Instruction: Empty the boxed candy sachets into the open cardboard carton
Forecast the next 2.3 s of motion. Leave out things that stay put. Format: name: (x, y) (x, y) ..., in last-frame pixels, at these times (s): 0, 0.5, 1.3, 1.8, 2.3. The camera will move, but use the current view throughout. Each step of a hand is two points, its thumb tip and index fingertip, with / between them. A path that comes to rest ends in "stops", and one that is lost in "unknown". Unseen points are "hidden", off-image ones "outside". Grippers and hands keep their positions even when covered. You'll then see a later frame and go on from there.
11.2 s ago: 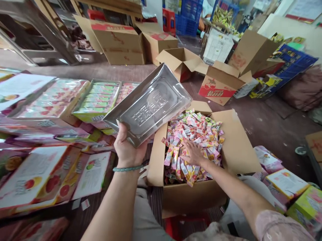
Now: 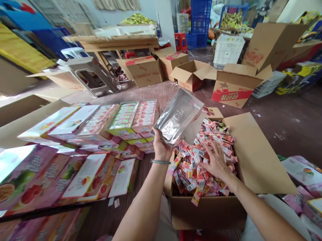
pink-red candy box with silver tray: (178, 118) (151, 122) (152, 123) (155, 129) (161, 120)
left hand: (154, 126)/(163, 121) (122, 134)/(134, 127) (127, 136)/(138, 128) (133, 134)/(138, 131) (138, 131)/(151, 126)
right hand: (197, 161)/(201, 143) (196, 143)/(197, 133) (198, 131)/(201, 121) (187, 131)/(190, 127) (204, 133)/(206, 127)

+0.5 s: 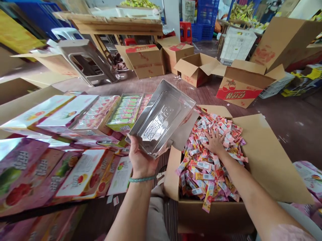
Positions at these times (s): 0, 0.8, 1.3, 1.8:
pink-red candy box with silver tray: (162, 119) (161, 121) (164, 126) (171, 118)
left hand: (131, 133)/(143, 125) (135, 134)/(146, 126) (141, 132)/(146, 128) (147, 129)/(161, 123)
right hand: (204, 143)/(205, 132) (207, 131)/(210, 121) (193, 130)/(196, 126) (213, 134)/(214, 126)

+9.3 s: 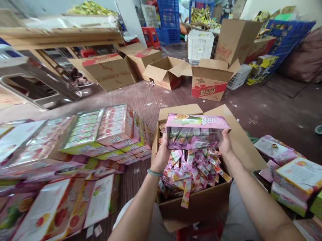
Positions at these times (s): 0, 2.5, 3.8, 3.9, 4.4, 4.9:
purple passion fruit candy box with silver tray: (196, 131) (187, 123) (186, 128) (186, 128) (185, 125) (135, 119)
right hand: (225, 128)/(214, 125) (220, 127)/(217, 124) (178, 163)/(178, 162) (178, 161)/(177, 159) (186, 156)/(179, 152) (178, 187)/(179, 173)

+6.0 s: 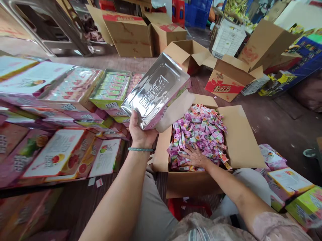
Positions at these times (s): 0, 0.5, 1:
purple passion fruit candy box with silver tray: (156, 91) (157, 94) (164, 97)
left hand: (133, 108)/(143, 105) (135, 108)/(143, 106) (145, 106)/(154, 103)
right hand: (185, 164)/(181, 155) (167, 135)/(169, 127) (176, 147)/(177, 136)

